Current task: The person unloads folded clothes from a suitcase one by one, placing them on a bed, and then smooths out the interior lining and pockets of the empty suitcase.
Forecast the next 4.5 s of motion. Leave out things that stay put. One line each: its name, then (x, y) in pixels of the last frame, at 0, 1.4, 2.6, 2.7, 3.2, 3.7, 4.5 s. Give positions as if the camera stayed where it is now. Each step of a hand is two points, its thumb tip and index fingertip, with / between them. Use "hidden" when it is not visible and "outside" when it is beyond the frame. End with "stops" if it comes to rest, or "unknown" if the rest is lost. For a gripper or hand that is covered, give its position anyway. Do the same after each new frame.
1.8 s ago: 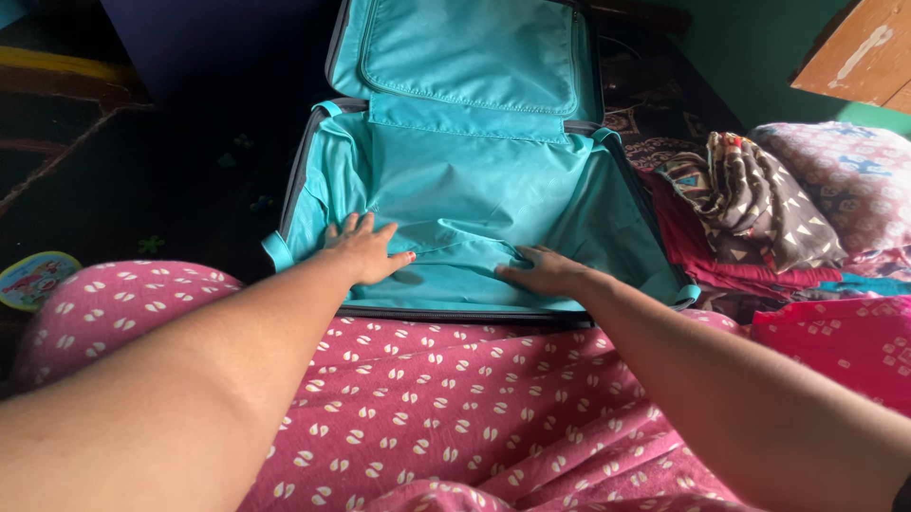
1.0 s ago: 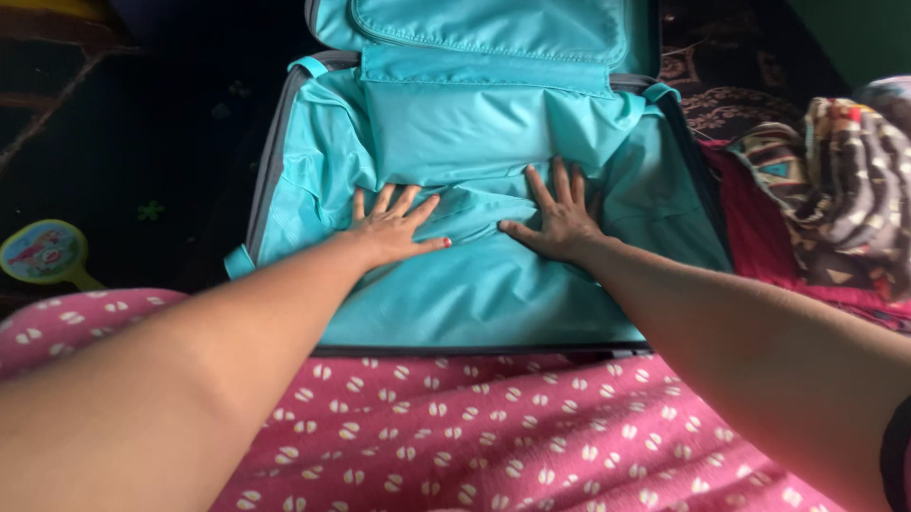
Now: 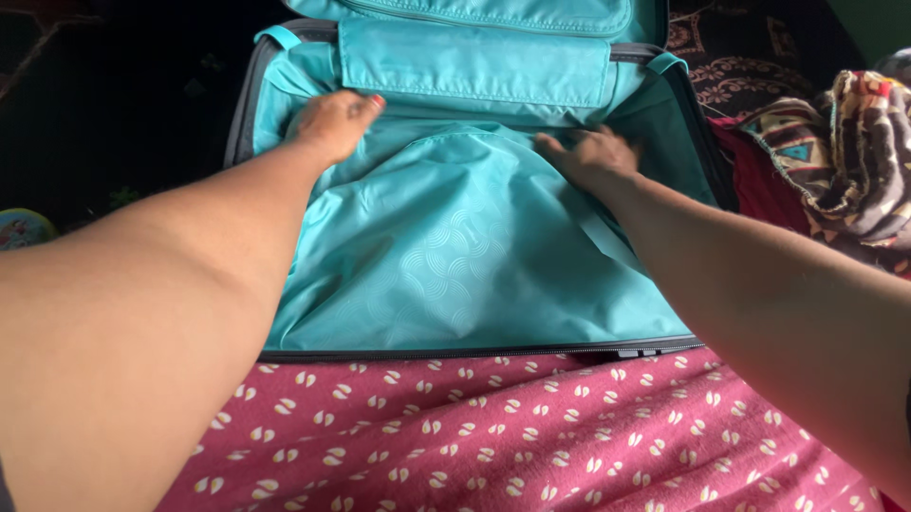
turquoise suitcase lining: (470, 213) (468, 221) (457, 209) (458, 211) (460, 199) (461, 203) (465, 231)
left hand: (385, 105)/(364, 106) (475, 239)/(450, 178) (449, 278)/(450, 263) (452, 290)/(450, 271) (377, 306)/(359, 308) (467, 304)/(452, 224) (464, 224)/(465, 170)
right hand: (539, 141)/(575, 137) (510, 219)/(539, 170) (476, 288)/(472, 278) (471, 298)/(470, 287) (619, 305)/(627, 312) (459, 274)/(463, 211) (478, 214)/(499, 151)

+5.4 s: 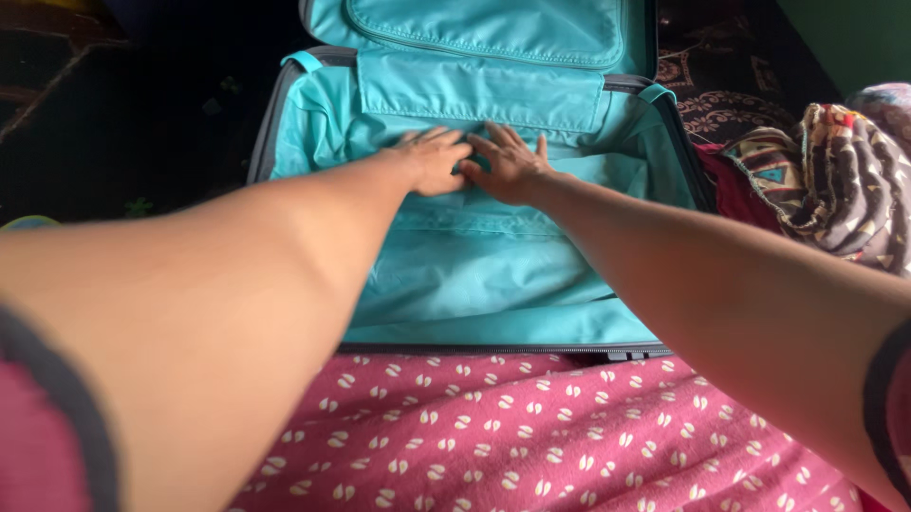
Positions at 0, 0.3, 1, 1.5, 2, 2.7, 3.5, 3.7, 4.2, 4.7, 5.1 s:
turquoise suitcase lining: (473, 228) (473, 221) (470, 232) (468, 213) (477, 209) (477, 243) (467, 232) (469, 233) stops
left hand: (472, 180)/(472, 137) (440, 177)/(414, 131) (406, 237)/(375, 174) (435, 286)/(393, 218) (445, 298)/(427, 235) (453, 292)/(450, 204) (453, 327)/(426, 229) (439, 332)/(423, 241) (433, 338)/(432, 247) (433, 325)/(431, 242) (443, 341)/(467, 256)
right hand: (466, 166)/(481, 131) (542, 174)/(580, 149) (566, 246)/(610, 199) (561, 255)/(598, 225) (530, 282)/(570, 216) (515, 272)/(541, 197) (510, 275)/(557, 225) (552, 248)/(601, 228) (528, 290)/(573, 249) (511, 294)/(542, 250) (500, 343)/(496, 257)

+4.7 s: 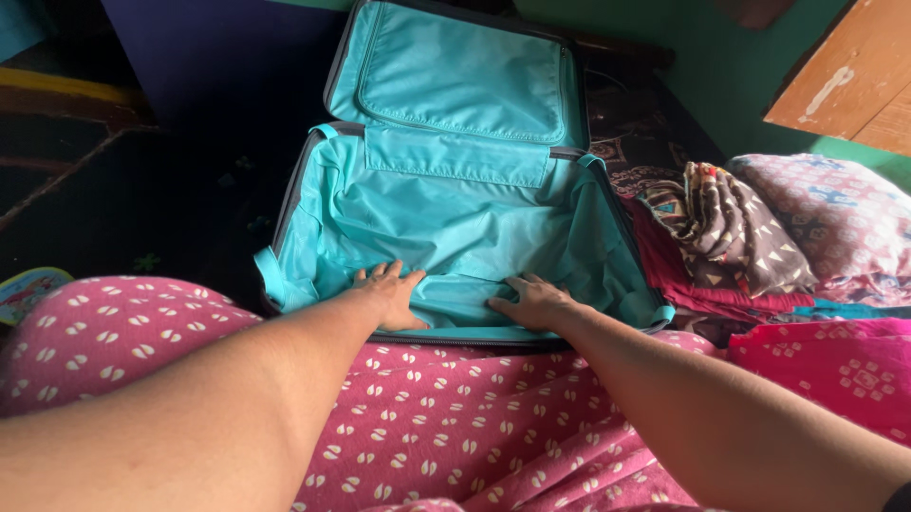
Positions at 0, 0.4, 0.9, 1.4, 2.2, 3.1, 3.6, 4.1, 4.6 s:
left hand: (427, 328)/(423, 265) (436, 342)/(452, 275) (420, 269)/(374, 232) (404, 276)/(371, 234) (442, 227)/(430, 191) (425, 242)/(412, 203) (422, 258)/(393, 214) (421, 275)/(389, 236) (413, 339)/(392, 263)
right hand: (488, 303)/(511, 274) (482, 341)/(475, 277) (521, 276)/(572, 253) (529, 267)/(573, 248) (491, 219)/(517, 190) (496, 242)/(512, 212) (526, 257)/(549, 217) (522, 276)/(544, 236) (521, 306)/(560, 276)

